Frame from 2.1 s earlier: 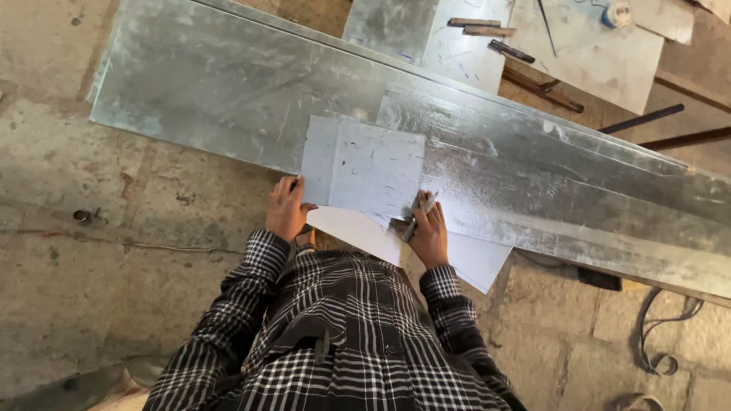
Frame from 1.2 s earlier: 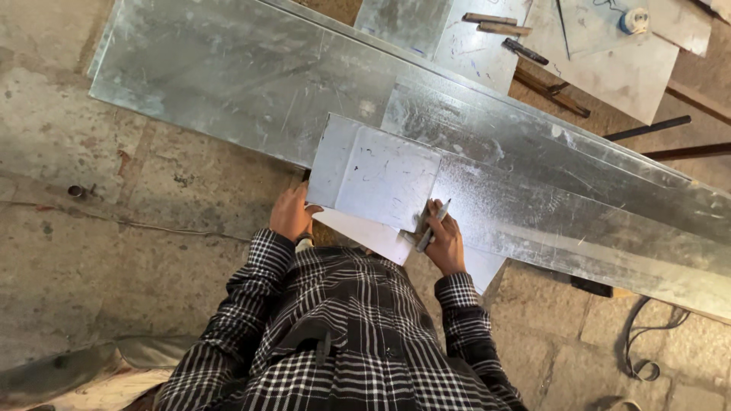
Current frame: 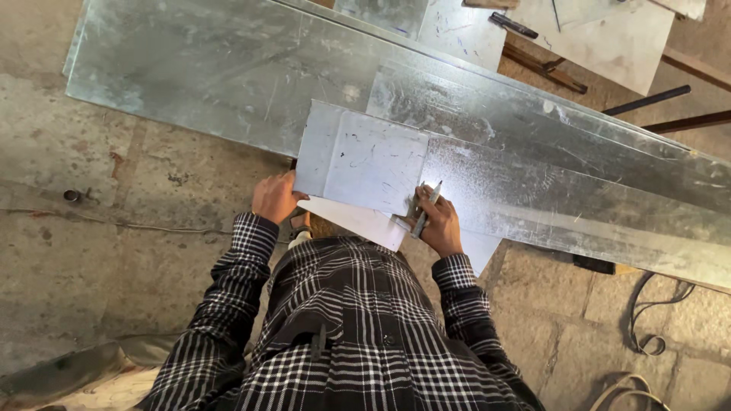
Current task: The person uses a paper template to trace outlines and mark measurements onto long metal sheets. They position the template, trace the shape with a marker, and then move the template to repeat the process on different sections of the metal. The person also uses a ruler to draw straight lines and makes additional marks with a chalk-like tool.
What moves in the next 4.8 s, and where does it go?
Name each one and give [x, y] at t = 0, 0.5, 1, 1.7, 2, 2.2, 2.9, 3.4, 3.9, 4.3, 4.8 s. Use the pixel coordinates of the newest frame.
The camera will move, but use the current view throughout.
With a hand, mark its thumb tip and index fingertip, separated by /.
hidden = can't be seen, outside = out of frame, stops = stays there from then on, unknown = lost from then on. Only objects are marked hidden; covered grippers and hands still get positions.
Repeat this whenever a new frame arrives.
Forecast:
small rectangular metal template: [361, 158] [364, 158] [370, 160] [384, 153] stops
gray marker: [426, 210] [428, 209] [430, 207] [452, 155] [451, 159] [455, 171] [455, 162] [458, 154] [456, 156] [447, 157] [450, 169]
left hand: [306, 196]/[296, 182] [305, 198]/[298, 177] [305, 202]/[295, 176] [378, 192]/[385, 152] stops
right hand: [408, 220]/[417, 193] [408, 221]/[419, 203] [409, 220]/[424, 204] [441, 151]/[444, 146] [439, 156]/[442, 158] [447, 166]/[448, 160] [446, 157]/[449, 147] [444, 145]/[450, 140] [445, 146]/[447, 145] [438, 152]/[440, 145] [439, 164]/[439, 162]

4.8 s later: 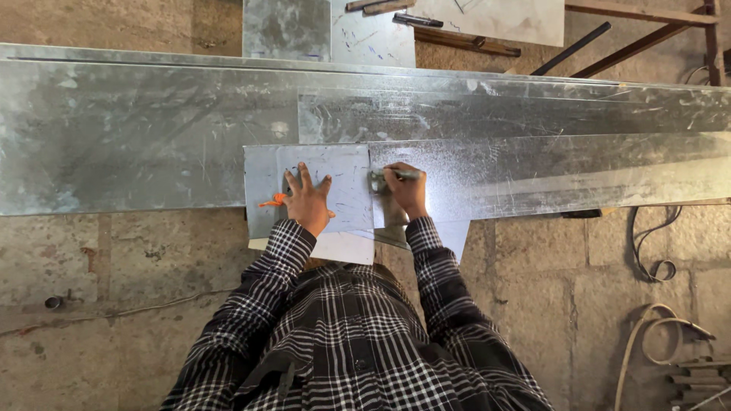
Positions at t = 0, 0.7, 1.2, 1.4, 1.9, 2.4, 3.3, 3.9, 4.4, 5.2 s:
gray marker: [399, 174] [394, 219] [394, 222] [404, 226] [449, 245] [406, 232] [401, 229] [371, 229] [375, 229] [352, 225]
small orange tool: [273, 201] [271, 200] [273, 199] [272, 198] [347, 227] [332, 226] [324, 216] [316, 218] [312, 213] hidden
stack of long metal sheets: [365, 142] [365, 142] [365, 142] [365, 142] [365, 142] [383, 135] [378, 124] [392, 133] [395, 128] [401, 134]
left hand: [331, 215]/[327, 176] [330, 214]/[326, 176] [331, 212]/[327, 175] [333, 212]/[329, 174] [378, 265]/[378, 248] [381, 234]/[365, 215] [347, 232]/[355, 223] [344, 218]/[342, 197] [349, 215]/[345, 198] [336, 209]/[332, 197]
right hand: [387, 171]/[387, 169] [382, 214]/[385, 209] [383, 215]/[385, 210] [391, 219]/[391, 214] [449, 243]/[455, 229] [397, 228]/[412, 208] [395, 224]/[394, 210] [375, 227]/[367, 205] [371, 227]/[364, 204] [359, 226]/[350, 206]

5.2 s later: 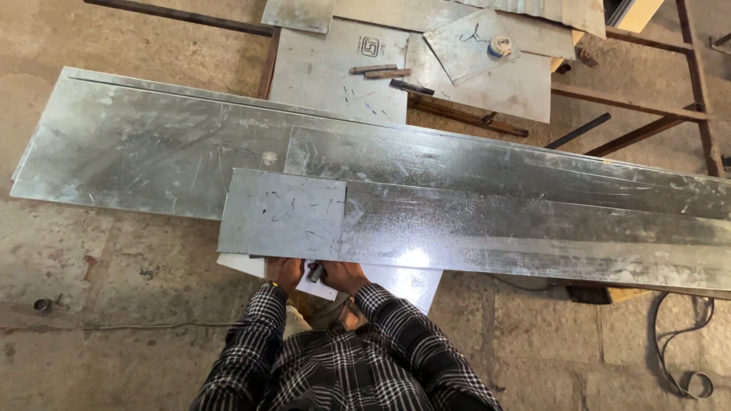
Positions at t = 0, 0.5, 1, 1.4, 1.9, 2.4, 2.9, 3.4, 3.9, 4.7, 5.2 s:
gray marker: [316, 272] [329, 286] [337, 293] [351, 289] [366, 285] [380, 286] [388, 258] [267, 296] outside outside [257, 387]
small orange tool: hidden hidden hidden hidden hidden hidden hidden hidden outside outside [261, 403]
left hand: [303, 254]/[301, 242] [305, 255]/[303, 238] [312, 255]/[303, 243] [311, 247]/[301, 233] [298, 254]/[295, 239] [295, 257]/[290, 237] [271, 266]/[264, 258] [191, 330]/[179, 320] outside outside [208, 378]/[245, 354]
right hand: [322, 274]/[317, 253] [328, 282]/[324, 263] [331, 288]/[329, 270] [346, 294]/[346, 269] [352, 291]/[356, 268] [365, 280]/[365, 266] [372, 259]/[367, 256] [261, 297]/[257, 289] [181, 399]/outside outside [248, 403]/[240, 397]

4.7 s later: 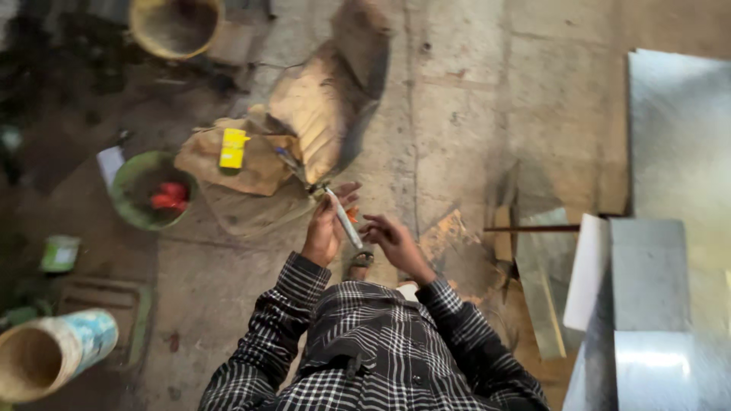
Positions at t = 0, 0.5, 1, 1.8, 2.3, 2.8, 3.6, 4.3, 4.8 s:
small rectangular metal template: [650, 275] [650, 275] [650, 275] [615, 267] [660, 224] stops
gray marker: [344, 219] [498, 262] [622, 372] [623, 345] [622, 367] [634, 349] outside outside outside
small orange tool: [352, 213] [460, 251] [570, 289] [615, 258] [642, 240] [604, 229] hidden hidden hidden
stack of long metal sheets: [680, 251] [680, 251] [680, 251] [680, 251] [680, 251] [680, 251] [660, 350] [674, 344] [668, 349]
left hand: [333, 194]/[348, 183] [498, 208]/[510, 235] [585, 271]/[597, 272] [608, 228]/[625, 213] [629, 283]/[650, 278] [571, 273]/[605, 281] [524, 281]/[539, 268] [562, 350]/[576, 331] [571, 369]/[581, 357]
right hand: [370, 233]/[365, 216] [494, 261]/[511, 261] [622, 376]/[629, 363] [629, 337]/[633, 339] [625, 367]/[625, 360] [633, 341]/[642, 345] outside outside outside

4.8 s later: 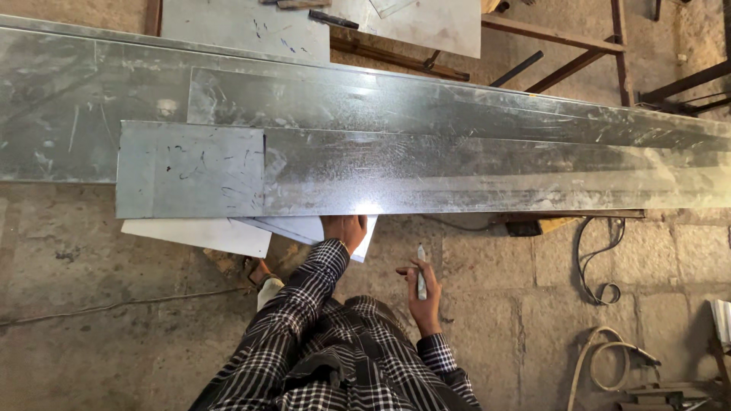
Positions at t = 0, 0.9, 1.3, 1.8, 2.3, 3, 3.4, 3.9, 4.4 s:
gray marker: [421, 272] [385, 261] [292, 280] [159, 296] hidden hidden hidden hidden hidden
gray marker: [265, 24] [265, 24] [265, 24] [265, 24] [265, 24] [265, 24] [265, 24] outside outside
stack of long metal sheets: [326, 139] [255, 168] stops
left hand: [364, 214]/[354, 201] [298, 218]/[314, 216] [226, 261]/[239, 256] [91, 315]/[101, 307] [93, 266]/[87, 259] [190, 288]/[188, 278] [107, 320]/[120, 325] [108, 263]/[112, 256] [246, 127]/[236, 130]
right hand: [410, 270]/[411, 260] [381, 259]/[376, 247] [289, 278]/[289, 266] [168, 290]/[171, 289] [295, 217]/[296, 207] [297, 92]/[297, 91] [310, 54]/[309, 45] [299, 52]/[300, 44] [258, 114]/[267, 101]

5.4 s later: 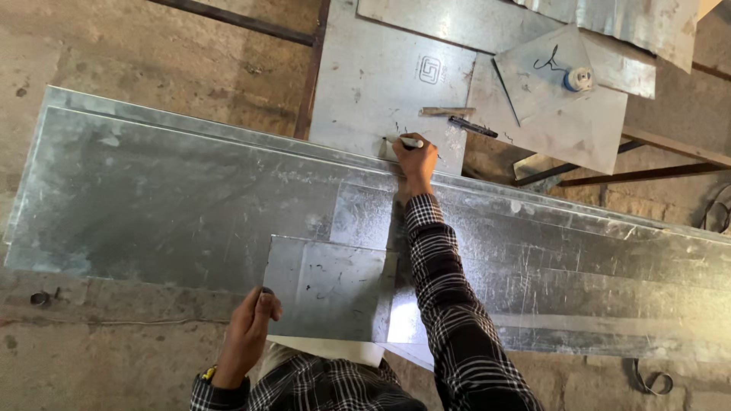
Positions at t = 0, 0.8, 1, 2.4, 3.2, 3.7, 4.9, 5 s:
small rectangular metal template: [329, 289] [329, 289] [329, 289] [329, 289] [329, 289] [329, 289] [284, 278] [283, 271]
gray marker: [405, 142] [458, 277] [473, 337] outside outside outside outside outside
left hand: [264, 293]/[272, 310] [277, 295]/[282, 284] [269, 302]/[278, 289] [350, 330]/[349, 281] [351, 319]/[356, 274] [356, 321]/[360, 275] [232, 303]/[192, 302] [225, 301]/[200, 302]
right hand: [398, 140]/[401, 138] [464, 226]/[458, 225] [468, 257]/[473, 256] [409, 269]/[412, 261] [417, 324]/[418, 314] [412, 334]/[416, 327] [422, 228]/[426, 227] [388, 271]/[392, 264]

